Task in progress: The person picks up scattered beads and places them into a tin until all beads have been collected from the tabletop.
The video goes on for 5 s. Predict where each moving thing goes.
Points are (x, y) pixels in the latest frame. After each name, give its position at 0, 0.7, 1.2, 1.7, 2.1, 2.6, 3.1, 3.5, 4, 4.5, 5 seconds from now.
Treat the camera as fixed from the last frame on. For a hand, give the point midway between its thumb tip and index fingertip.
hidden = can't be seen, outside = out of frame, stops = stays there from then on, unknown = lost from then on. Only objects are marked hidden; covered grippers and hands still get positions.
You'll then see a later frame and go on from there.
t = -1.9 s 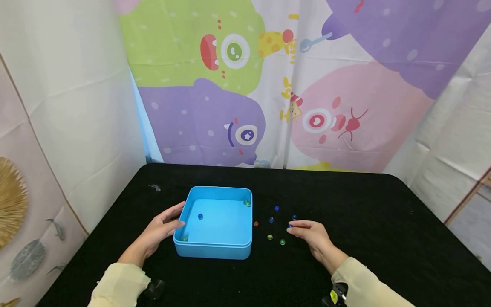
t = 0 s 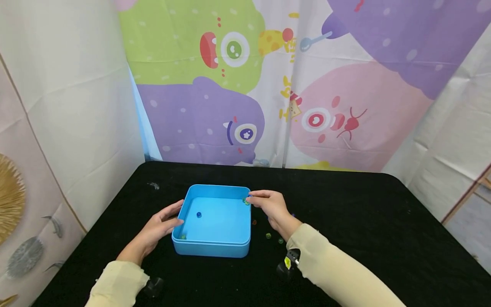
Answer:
blue glass bead: (248, 196) (228, 195) (194, 217) stops
right hand: (246, 194) (226, 193) (225, 190) (237, 191) (248, 195) (263, 201) (276, 204) (283, 208) (285, 223) (285, 224) (286, 216)

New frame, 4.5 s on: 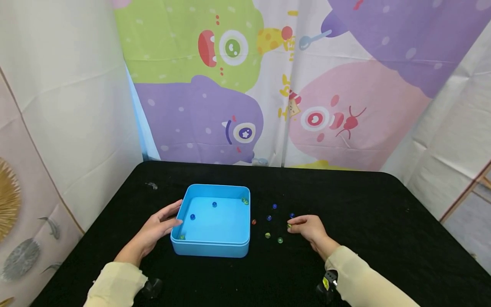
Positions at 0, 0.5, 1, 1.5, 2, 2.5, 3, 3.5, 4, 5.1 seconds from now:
yellow-green glass bead: (289, 226) (290, 220) (286, 213) (277, 208) (268, 201) (256, 195) (242, 188) (229, 188) (230, 208) (230, 208)
right hand: (285, 223) (285, 215) (282, 208) (274, 203) (265, 196) (253, 190) (239, 185) (226, 184) (225, 184) (247, 197)

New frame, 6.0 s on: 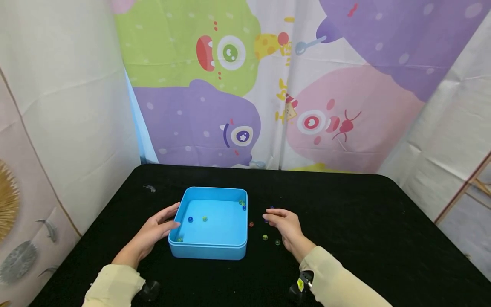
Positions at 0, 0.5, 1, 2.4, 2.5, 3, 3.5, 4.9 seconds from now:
blue glass bead: (289, 217) (289, 217) (289, 217) (289, 217) (289, 216) (286, 213) (278, 207) (248, 196)
right hand: (263, 209) (275, 210) (290, 207) (284, 215) (284, 213) (281, 210) (275, 205) (245, 195)

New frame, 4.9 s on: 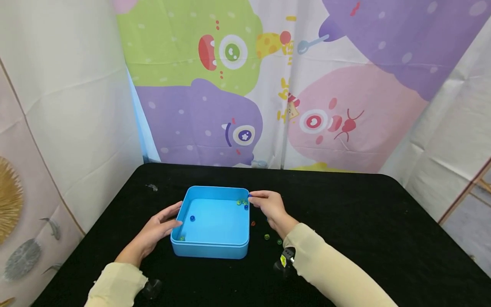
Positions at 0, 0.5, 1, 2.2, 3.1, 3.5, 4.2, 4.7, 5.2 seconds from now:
blue glass bead: (250, 195) (236, 197) (223, 197) (223, 210) stops
green glass bead: (279, 242) (279, 242) (279, 242) (279, 242) (279, 242) (279, 242) (279, 243) (278, 241) (277, 231)
right hand: (247, 194) (234, 195) (223, 194) (237, 194) (266, 207) (271, 219) (273, 239) (273, 237) (272, 228)

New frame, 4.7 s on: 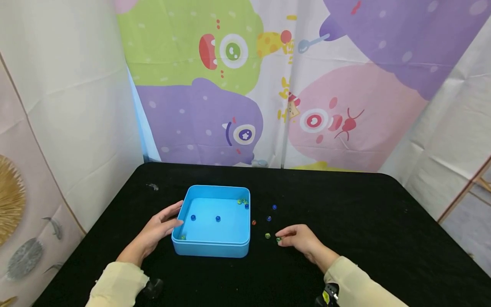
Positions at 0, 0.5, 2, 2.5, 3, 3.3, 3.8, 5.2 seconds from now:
green glass bead: (278, 240) (277, 230) (247, 201) (234, 198) (221, 195) (235, 202) stops
right hand: (274, 236) (273, 227) (245, 198) (232, 196) (221, 192) (220, 190) (226, 189) (262, 212)

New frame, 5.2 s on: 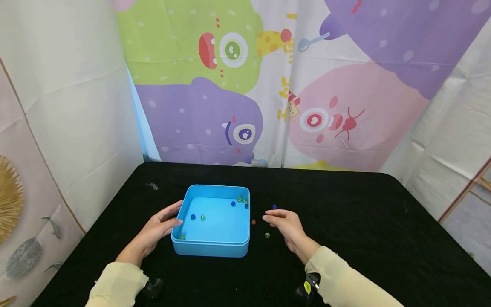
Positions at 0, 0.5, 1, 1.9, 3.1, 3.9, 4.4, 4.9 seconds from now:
yellow-green glass bead: (267, 235) (267, 235) (267, 236) (267, 235) (263, 219) (252, 206) (239, 202) (229, 199)
right hand: (262, 211) (266, 222) (264, 227) (263, 232) (260, 213) (249, 202) (237, 199) (228, 196)

